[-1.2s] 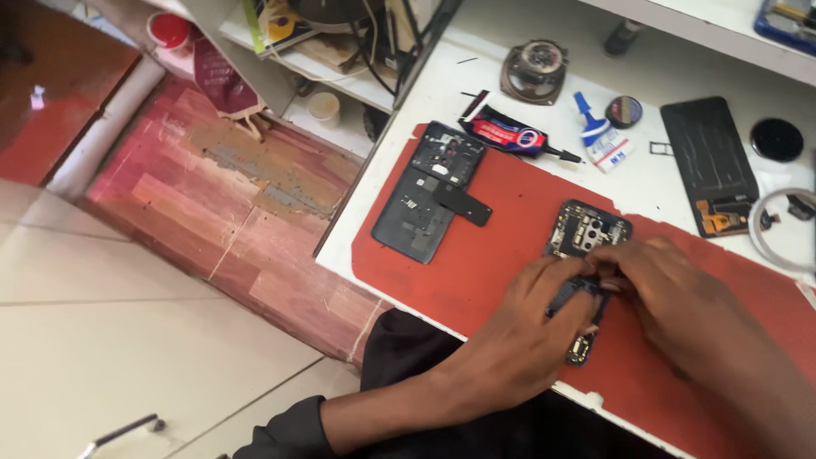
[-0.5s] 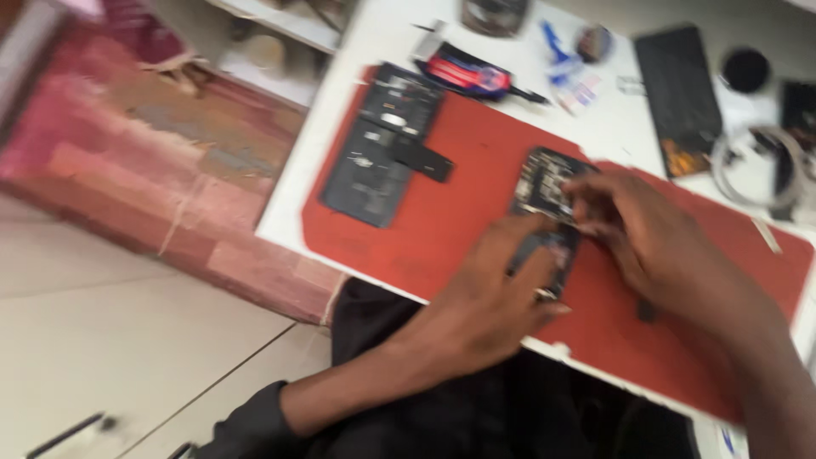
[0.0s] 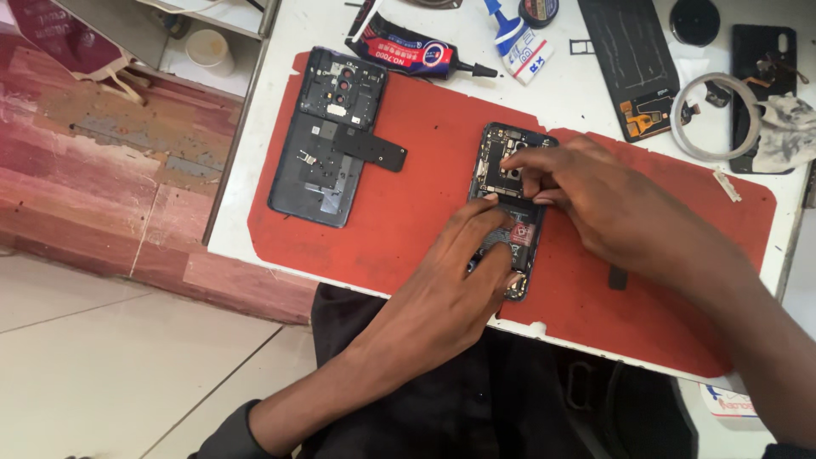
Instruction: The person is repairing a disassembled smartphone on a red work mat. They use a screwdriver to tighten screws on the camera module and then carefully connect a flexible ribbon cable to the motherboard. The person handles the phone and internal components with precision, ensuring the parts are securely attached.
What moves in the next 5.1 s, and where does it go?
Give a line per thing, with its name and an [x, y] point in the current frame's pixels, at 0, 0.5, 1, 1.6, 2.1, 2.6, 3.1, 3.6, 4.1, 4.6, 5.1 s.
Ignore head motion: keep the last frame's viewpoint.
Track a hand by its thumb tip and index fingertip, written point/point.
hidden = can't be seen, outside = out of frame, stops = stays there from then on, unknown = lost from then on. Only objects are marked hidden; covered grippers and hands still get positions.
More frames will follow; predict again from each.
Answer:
small thin flex cable: [528, 198] [524, 197] [520, 196] [518, 196] [523, 197] [527, 198] [526, 199] [525, 200] [524, 201] [544, 178] hidden
left hand: [515, 278]/[504, 262] [513, 279]/[501, 266] [513, 279]/[501, 265] [507, 276]/[499, 259] [505, 279]/[498, 267] [505, 280]/[502, 262] [507, 280]/[506, 260] [504, 285]/[504, 263] [504, 282]/[508, 261] [501, 201]/[513, 190] [522, 182]/[522, 165]
right hand: [549, 193]/[520, 162] [564, 206]/[489, 137] [565, 199]/[517, 125] [565, 191]/[517, 119] [569, 208]/[499, 128] [556, 191]/[511, 115] [569, 209]/[517, 129] [559, 204]/[503, 126] [576, 196]/[507, 113] [556, 191]/[541, 118] [558, 187]/[543, 121]

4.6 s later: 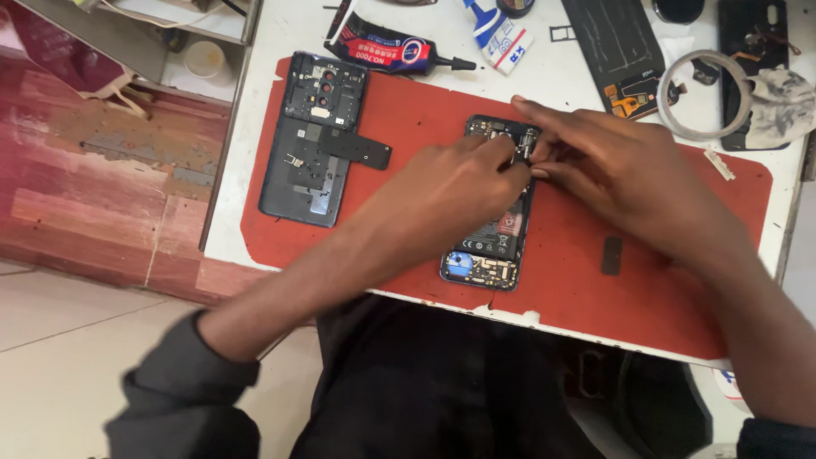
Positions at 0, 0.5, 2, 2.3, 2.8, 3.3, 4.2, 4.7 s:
small thin flex cable: [529, 164] hidden hidden hidden [566, 160] [568, 159] hidden hidden
left hand: [487, 190]/[499, 179] [508, 169]/[508, 153] [511, 182]/[518, 173] [497, 175]/[504, 171] [493, 181]/[487, 171] [485, 186]/[483, 170] [497, 172]/[509, 166] [496, 168]/[518, 160]
right hand: [543, 176]/[522, 105] [544, 172]/[523, 107] [545, 173]/[537, 114] [546, 172]/[539, 109] [545, 174]/[530, 106] [546, 175]/[531, 105] [546, 170]/[535, 103] [549, 172]/[535, 99]

